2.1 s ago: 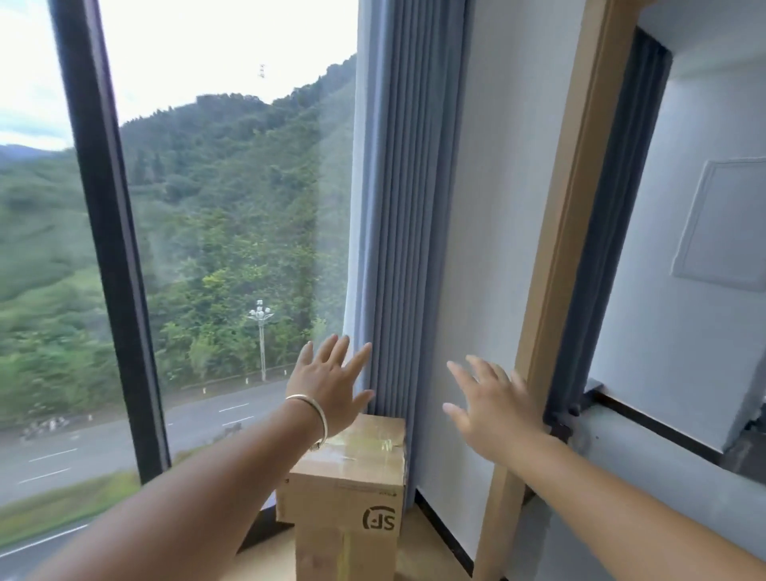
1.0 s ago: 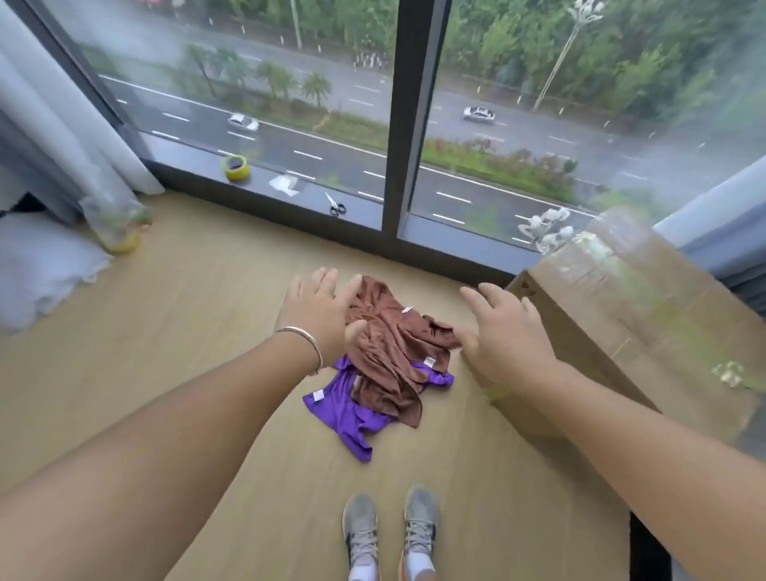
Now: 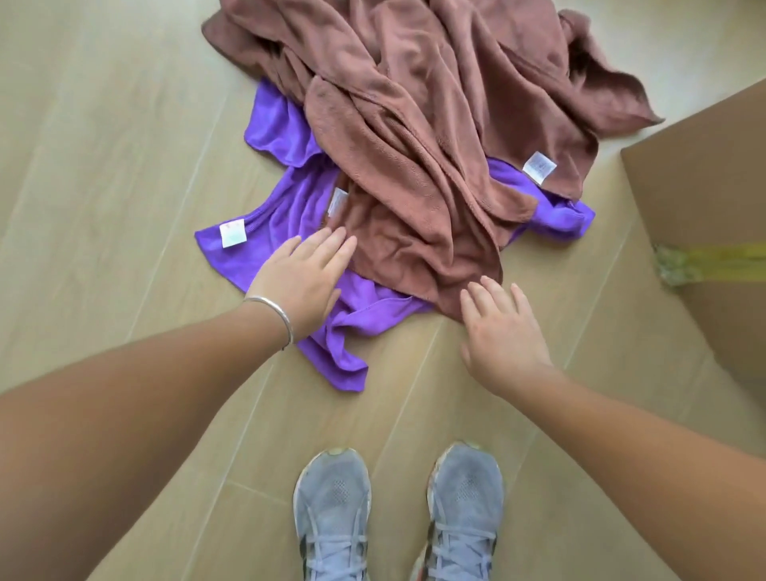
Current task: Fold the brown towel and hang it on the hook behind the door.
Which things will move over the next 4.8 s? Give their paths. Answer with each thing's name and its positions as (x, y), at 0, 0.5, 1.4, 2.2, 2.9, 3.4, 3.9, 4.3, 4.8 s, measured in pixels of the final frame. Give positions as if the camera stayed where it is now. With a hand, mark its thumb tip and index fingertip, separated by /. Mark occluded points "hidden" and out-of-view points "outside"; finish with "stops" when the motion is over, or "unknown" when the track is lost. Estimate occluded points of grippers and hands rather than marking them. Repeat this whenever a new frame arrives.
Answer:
brown towel: (401, 192) (398, 185) hidden hidden outside (155, 543) (204, 450) (172, 450) (121, 439)
left hand: (338, 283)/(349, 232) (312, 243)/(323, 236) unknown
right hand: (464, 333)/(466, 282) (504, 288)/(497, 277) unknown

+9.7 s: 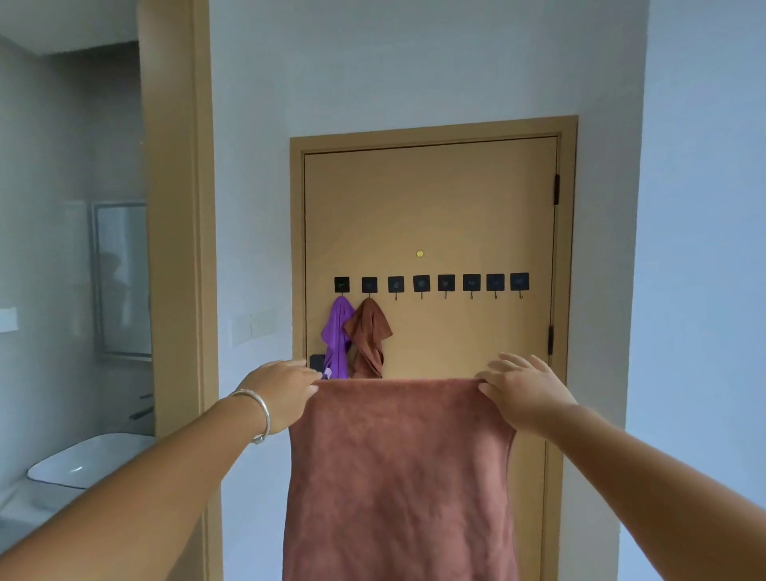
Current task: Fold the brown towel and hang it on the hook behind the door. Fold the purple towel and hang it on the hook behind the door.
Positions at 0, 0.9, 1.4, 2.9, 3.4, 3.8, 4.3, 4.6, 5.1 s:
brown towel: (400, 479) (379, 363) (386, 332) (393, 327) (402, 326) hidden hidden hidden hidden
left hand: (312, 380)/(310, 399) (338, 322)/(338, 326) (350, 305)/(363, 296) (386, 314)/(384, 315) (447, 293)/(449, 279) (498, 298)/(505, 280) (528, 321)/(543, 299) (535, 343)/(557, 314) (489, 431)/(536, 388)
right hand: (484, 381)/(473, 374) (425, 322)/(421, 321) (427, 304)/(415, 295) (413, 314)/(409, 313) (464, 294)/(470, 276) (514, 305)/(528, 284) (537, 330)/(558, 307) (528, 357)/(555, 329) (430, 469)/(442, 439)

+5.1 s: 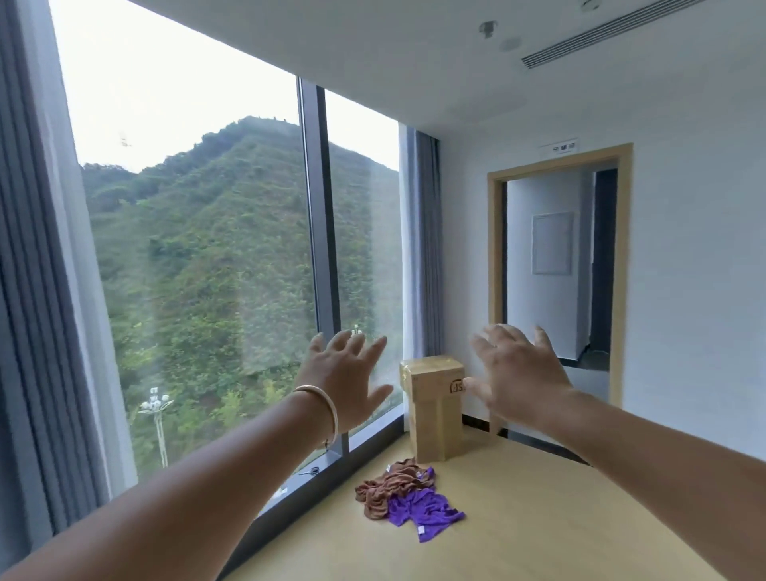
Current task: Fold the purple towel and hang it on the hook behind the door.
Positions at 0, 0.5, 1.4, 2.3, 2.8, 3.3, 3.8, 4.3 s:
left hand: (396, 380)/(386, 328) (547, 358)/(538, 313) (584, 310)/(581, 286) (637, 300)/(635, 283) (640, 293)/(639, 279) (604, 289)/(601, 278) (529, 289)/(522, 280) (475, 298)/(466, 290)
right hand: (461, 374)/(467, 330) (635, 358)/(643, 321) (639, 315)/(649, 296) (682, 302)/(687, 288) (674, 296)/(678, 284) (632, 290)/(633, 282) (549, 288)/(545, 280) (490, 298)/(483, 290)

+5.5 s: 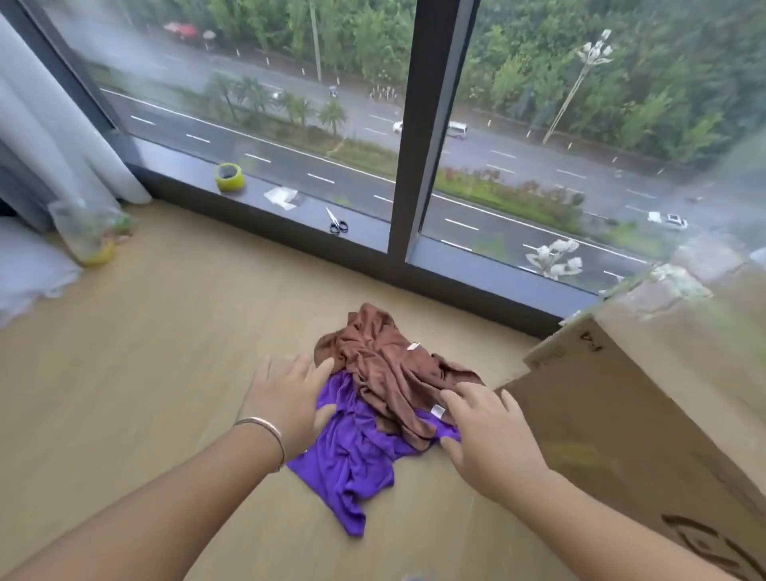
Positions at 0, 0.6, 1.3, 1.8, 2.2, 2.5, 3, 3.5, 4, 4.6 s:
purple towel: (347, 461) (347, 461) (337, 459) (208, 488) outside outside outside outside outside outside
left hand: (336, 398)/(331, 350) (290, 497)/(304, 473) (277, 462)/(282, 460) (104, 526)/(123, 519) outside outside outside outside outside outside
right hand: (437, 439)/(440, 397) (356, 550)/(352, 525) (373, 515)/(367, 508) (314, 446)/(296, 444) (24, 423)/(13, 425) outside (180, 572)/(187, 563) outside (201, 499)/(215, 488) (246, 545)/(231, 524)

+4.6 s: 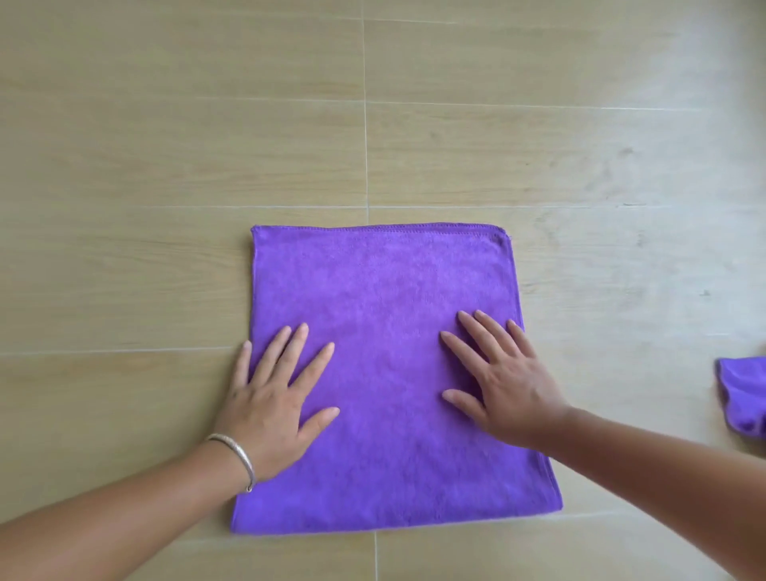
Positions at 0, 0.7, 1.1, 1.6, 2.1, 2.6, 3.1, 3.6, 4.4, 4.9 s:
purple towel: (389, 377) (381, 289) (386, 280) hidden hidden hidden hidden hidden hidden hidden
left hand: (331, 409)/(325, 349) (302, 428)/(314, 369) (262, 411)/(275, 377) unknown
right hand: (446, 391)/(449, 338) (460, 416)/(445, 358) (507, 391)/(497, 353) unknown

